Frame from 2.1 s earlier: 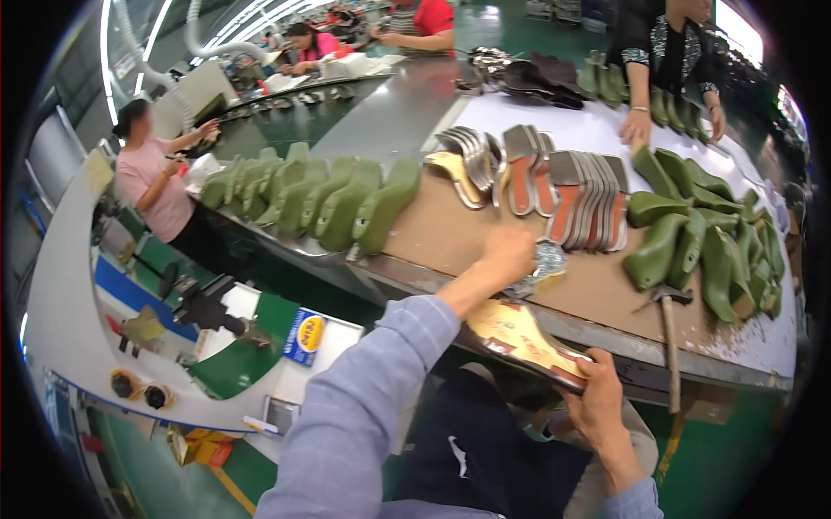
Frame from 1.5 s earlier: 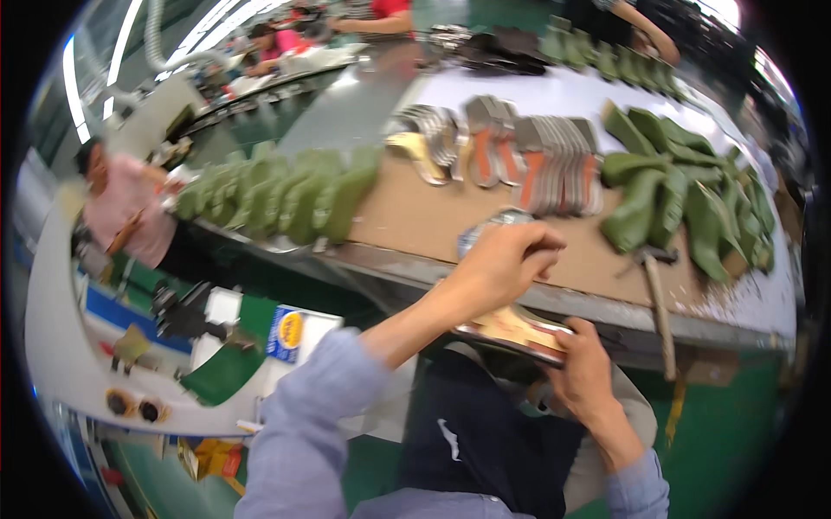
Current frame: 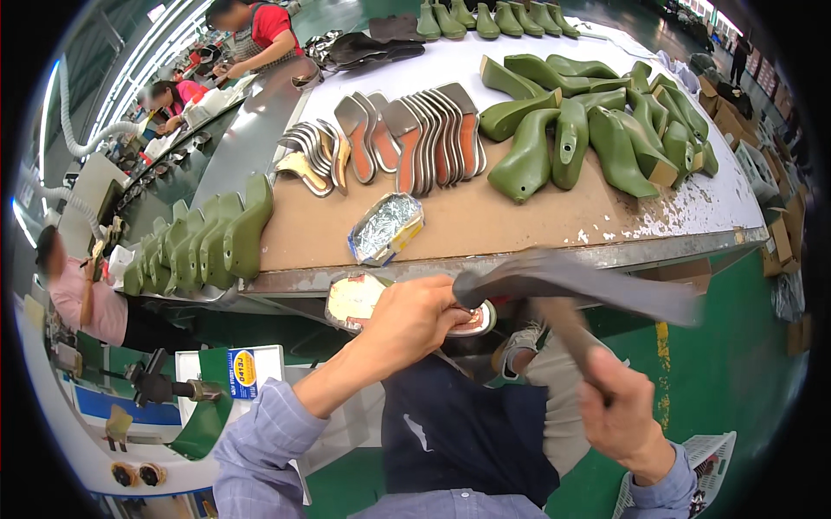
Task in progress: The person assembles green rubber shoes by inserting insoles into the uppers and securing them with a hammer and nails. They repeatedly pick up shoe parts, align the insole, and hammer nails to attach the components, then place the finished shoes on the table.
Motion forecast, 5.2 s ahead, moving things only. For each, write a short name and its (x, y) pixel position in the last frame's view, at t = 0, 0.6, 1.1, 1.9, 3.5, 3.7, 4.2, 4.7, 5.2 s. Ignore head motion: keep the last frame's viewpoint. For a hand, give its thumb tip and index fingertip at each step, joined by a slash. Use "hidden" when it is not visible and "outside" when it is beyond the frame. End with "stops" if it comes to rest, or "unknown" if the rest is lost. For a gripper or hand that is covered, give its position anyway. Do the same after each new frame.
wooden-handled hammer: (571, 324) (574, 321) (696, 282) (642, 312) (555, 329) (371, 266) (746, 220) (655, 190) (535, 284)
green shoe last with insole: (405, 309) (413, 312) (414, 313) (413, 317) (387, 319) stops
green shoe last with insole: (249, 227) (249, 227) (249, 227) (249, 227) (221, 237) (190, 213) (174, 208) (174, 220) (173, 227)
left hand: (465, 315)/(462, 307) (440, 343)/(446, 295) (443, 343)/(448, 299) (451, 342)/(445, 301) (235, 223)/(225, 205) (212, 184)/(241, 177) (226, 156)/(257, 146) (241, 164)/(271, 157) (264, 170)/(287, 163)
right hand: (572, 389)/(576, 353) (567, 392)/(594, 346) (614, 381)/(659, 329) (601, 381)/(627, 344) (515, 387)/(530, 355) (394, 340)/(409, 280) (624, 332)/(583, 267) (621, 314)/(634, 222) (442, 357)/(513, 296)

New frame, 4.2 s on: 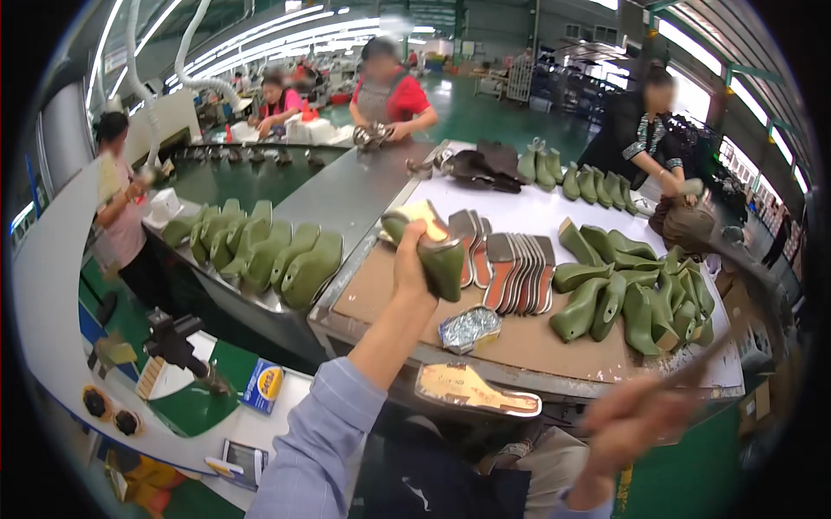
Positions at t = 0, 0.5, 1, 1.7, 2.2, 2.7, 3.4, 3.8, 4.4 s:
wooden-handled hammer: (708, 357) (669, 346) (615, 376) (569, 341) (578, 366) (532, 382) (464, 351) (465, 342) (588, 351)
green shoe last with insole: (428, 249) (441, 261) (445, 268) (396, 241) (368, 266) stops
green shoe last with insole: (312, 269) (312, 269) (312, 269) (312, 269) (328, 263) (315, 260) (362, 282) (362, 281) (319, 265)
left hand: (419, 219)/(437, 225) (432, 235)/(445, 241) (442, 249)/(450, 251) (395, 277)/(376, 238) (331, 280)/(336, 253) (297, 234)/(308, 234) (337, 256)/(361, 256) (335, 255)/(353, 255) (318, 279)/(313, 254)
right hand: (650, 397)/(636, 371) (646, 396)/(656, 360) (561, 407)/(605, 380) (563, 383)/(571, 360) (575, 399)/(582, 379) (509, 427)/(532, 390) (443, 389)/(467, 356) (445, 387)/(468, 354) (576, 389)/(593, 364)

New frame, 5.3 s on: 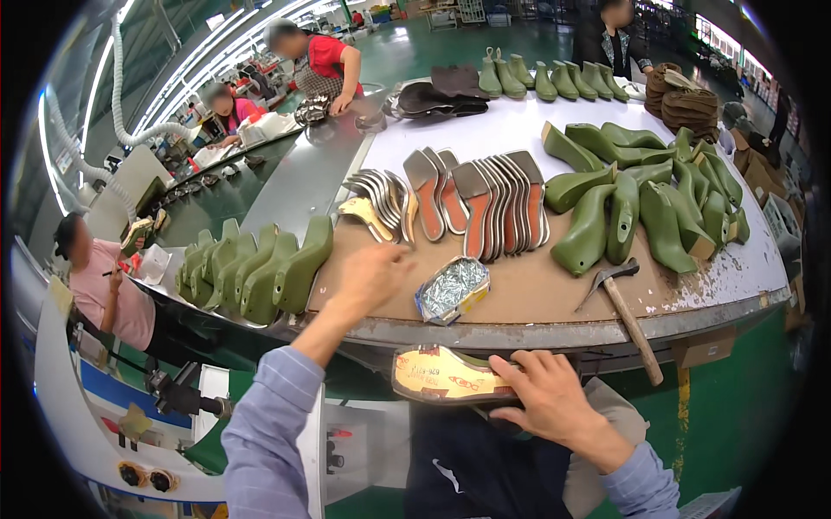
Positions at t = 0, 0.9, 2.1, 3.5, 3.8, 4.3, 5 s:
green shoe last with insole: (461, 376) (331, 265) stops
silver-edged orange and yellow insole: (426, 193) (426, 193) (426, 193) (427, 191) (450, 144) (664, 243) (706, 271)
left hand: (413, 264)/(406, 253) (452, 274)/(442, 274) (519, 363)/(513, 357) (314, 290)/(311, 286) (366, 289)/(365, 281) (492, 272)/(488, 263) (625, 237)/(617, 203)
right hand: (497, 411)/(498, 359) (597, 330)/(620, 299) (616, 343)/(627, 315) (410, 240)/(425, 229) (445, 202)/(439, 200) (617, 305)/(626, 276) (665, 309)/(673, 284)

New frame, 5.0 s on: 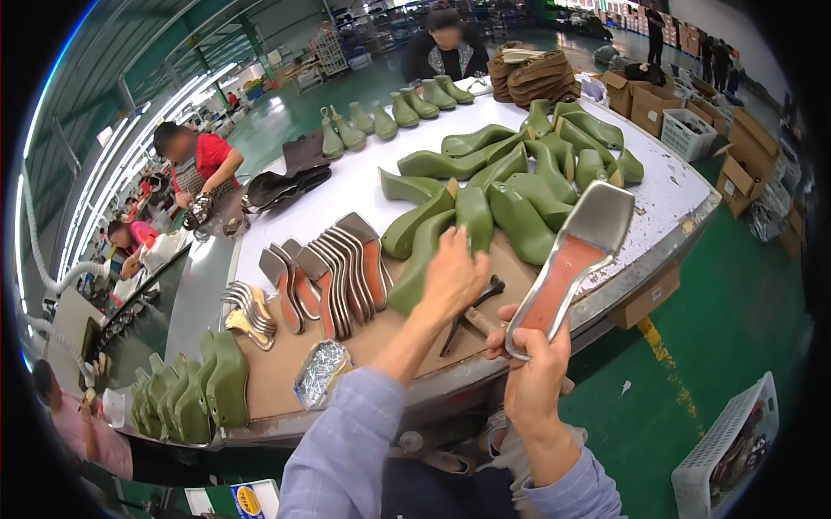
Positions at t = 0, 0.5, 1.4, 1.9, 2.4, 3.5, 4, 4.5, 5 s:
wooden-handled hammer: (483, 324) (483, 324) (483, 324) (483, 324) (483, 324) (483, 324) (483, 324) (533, 328) (492, 419)
silver-edged orange and yellow insole: (569, 266) (596, 270) (638, 258) (314, 350) (326, 448) (352, 449) (340, 453) (335, 455) (342, 451)
green shoe last: (545, 201) (545, 201) (520, 146) (335, 386) (359, 459) (354, 461) (364, 464) (350, 455) (352, 451)
left hand: (479, 256)/(461, 223) (428, 207)/(428, 192) (524, 134)/(500, 134) (247, 352)/(276, 337) (321, 377)/(322, 371) (300, 364)/(303, 359) (367, 427)/(369, 420) (390, 431)/(390, 426) (398, 435)/(396, 429)
right hand: (523, 332)/(531, 297) (548, 331)/(561, 296) (572, 320)/(595, 292) (393, 394)/(391, 340) (407, 454)/(375, 422) (391, 454)/(365, 426) (398, 463)/(382, 410) (541, 357)/(534, 320) (528, 458)/(516, 426)

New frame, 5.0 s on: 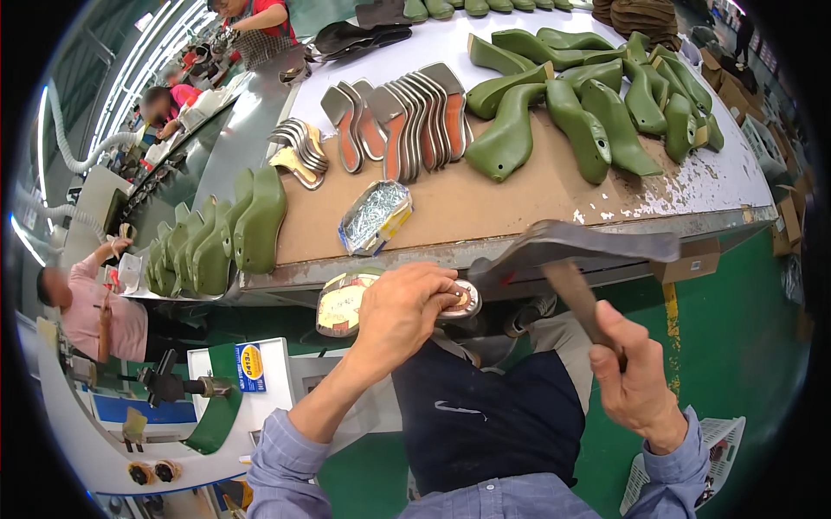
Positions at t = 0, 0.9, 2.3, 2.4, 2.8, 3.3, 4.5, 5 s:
wooden-handled hammer: (574, 292) (573, 271) (698, 268) (584, 304) (630, 325) (520, 306) (563, 218) (571, 226)
green shoe last: (395, 309) (410, 312) (402, 317) (404, 317) (405, 317) (399, 321) (290, 221) (290, 209)
left hand: (452, 298)/(451, 290) (437, 328)/(428, 282) (443, 324)/(423, 287) (444, 323)/(424, 286) (450, 319)/(428, 283) (447, 318)/(423, 283) (300, 249)/(280, 252) (379, 153)/(371, 146)
right hand: (591, 352)/(596, 307) (583, 325)/(589, 281) (624, 363)/(648, 324) (577, 357)/(586, 318) (599, 373)/(617, 349) (531, 356)/(538, 326) (594, 256)/(588, 228) (491, 136)/(537, 116)

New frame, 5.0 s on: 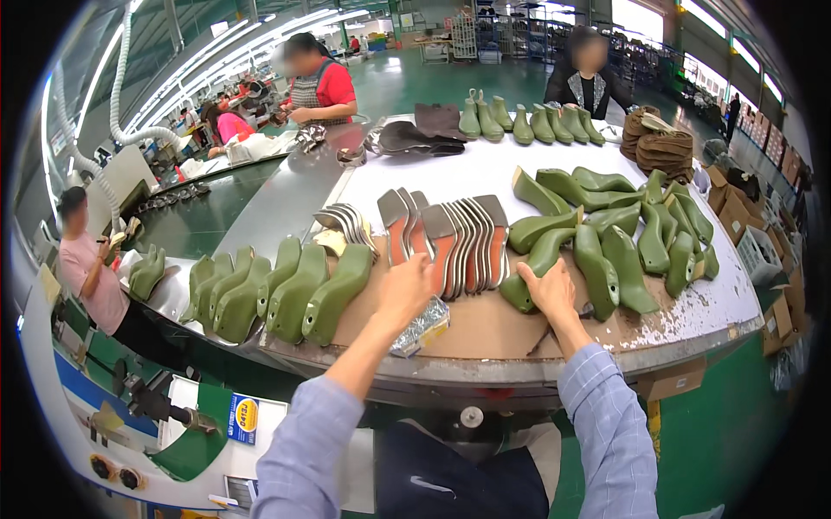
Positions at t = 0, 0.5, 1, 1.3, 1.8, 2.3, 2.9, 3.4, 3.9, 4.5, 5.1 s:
wooden-handled hammer: (571, 324) (571, 324) (571, 324) (571, 324) (571, 324) (571, 324) (571, 324) (587, 345) (607, 403) (595, 395) (617, 390)
silver-edged orange and yellow insole: (439, 247) (401, 206) (418, 287) (423, 385) (414, 399) (419, 400) (420, 402) (429, 404) stops
green shoe last: (536, 269) (519, 262) (431, 294) (430, 410) (418, 418) (423, 418) (424, 416) (431, 414) stops
left hand: (423, 268)/(415, 259) (419, 231)/(402, 213) (406, 260)/(444, 246) (364, 367)/(361, 337) (409, 330)/(406, 323) (402, 308)/(398, 304) (466, 392)/(466, 383) (468, 404)/(468, 399) (475, 411)/(473, 402) (449, 435)/(454, 394) (451, 432)/(454, 396)
right hand: (518, 270)/(558, 255) (516, 259)/(537, 252) (476, 345)/(476, 309) (472, 422)/(486, 388) (467, 428)/(475, 402) (464, 429)/(473, 402) (466, 430)/(473, 399) (597, 385)/(599, 355) (588, 456)/(604, 424) (581, 445)/(598, 410) (604, 454)/(633, 415)

